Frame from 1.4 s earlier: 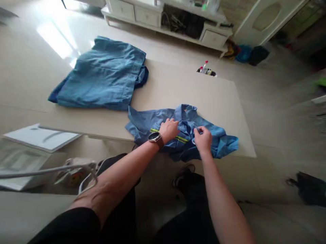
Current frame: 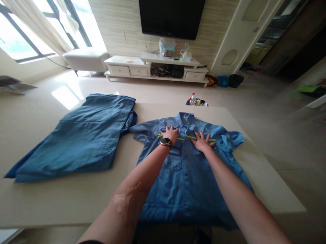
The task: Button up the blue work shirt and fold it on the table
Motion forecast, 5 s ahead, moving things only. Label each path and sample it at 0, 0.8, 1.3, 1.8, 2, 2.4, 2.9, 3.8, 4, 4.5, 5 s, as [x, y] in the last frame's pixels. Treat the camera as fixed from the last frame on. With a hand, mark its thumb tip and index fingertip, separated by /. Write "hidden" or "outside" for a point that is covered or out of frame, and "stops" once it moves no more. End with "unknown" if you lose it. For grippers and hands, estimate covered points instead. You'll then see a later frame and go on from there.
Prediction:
blue work shirt with yellow stripe: [184, 159] [182, 146] [189, 154] [187, 148] [186, 148] [187, 150] [188, 151] [189, 153] [188, 152] [188, 151] [189, 154]
left hand: [178, 135]/[179, 130] [175, 146]/[177, 139] [188, 243]/[182, 240] [184, 212]/[181, 207] [178, 212]/[180, 200] [178, 214]/[181, 197] [184, 210]/[190, 198] [198, 211]/[196, 218] [206, 222]/[209, 240] [197, 213]/[203, 220] unknown
right hand: [190, 136]/[194, 131] [196, 147]/[195, 137] [195, 218]/[193, 212] [191, 215]/[186, 209] [191, 210]/[186, 206] [197, 207]/[192, 196] [217, 191]/[220, 187] [220, 190]/[221, 177] [220, 191]/[220, 178] [222, 192]/[223, 182] [221, 191]/[222, 185]

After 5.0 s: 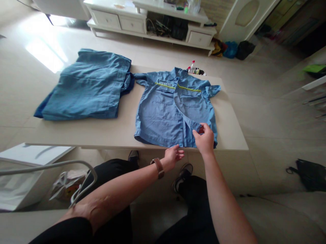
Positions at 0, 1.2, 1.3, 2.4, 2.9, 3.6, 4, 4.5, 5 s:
right hand: [194, 130]/[196, 127] [193, 131]/[195, 128] [193, 131]/[195, 128] [192, 131]/[194, 129] [192, 131]/[193, 130] [191, 130]/[190, 130] [189, 131]/[188, 132] [187, 132]/[187, 133] [184, 129]/[184, 129]

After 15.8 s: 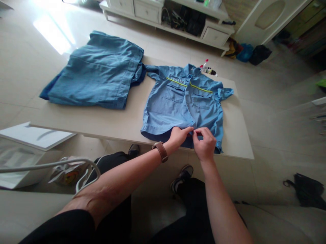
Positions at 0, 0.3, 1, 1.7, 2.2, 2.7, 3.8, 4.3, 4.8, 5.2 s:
left hand: [194, 128]/[191, 133] [194, 128]/[191, 132] [195, 129]/[189, 135] [196, 128]/[191, 129] [194, 128]/[189, 129] [196, 134]/[189, 136] [197, 137]/[187, 140] [197, 137]/[188, 138] [197, 136]/[191, 137] [197, 138]/[188, 140]

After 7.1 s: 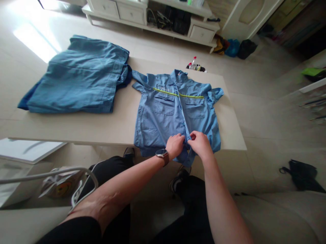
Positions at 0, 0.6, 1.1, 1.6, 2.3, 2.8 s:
left hand: [183, 145]/[183, 143] [182, 136]/[185, 135] [179, 133]/[183, 131] [179, 133]/[183, 132] [180, 133]/[183, 132] [183, 131]/[183, 133]
right hand: [191, 141]/[189, 140] [189, 134]/[189, 133] [185, 132]/[185, 131] stops

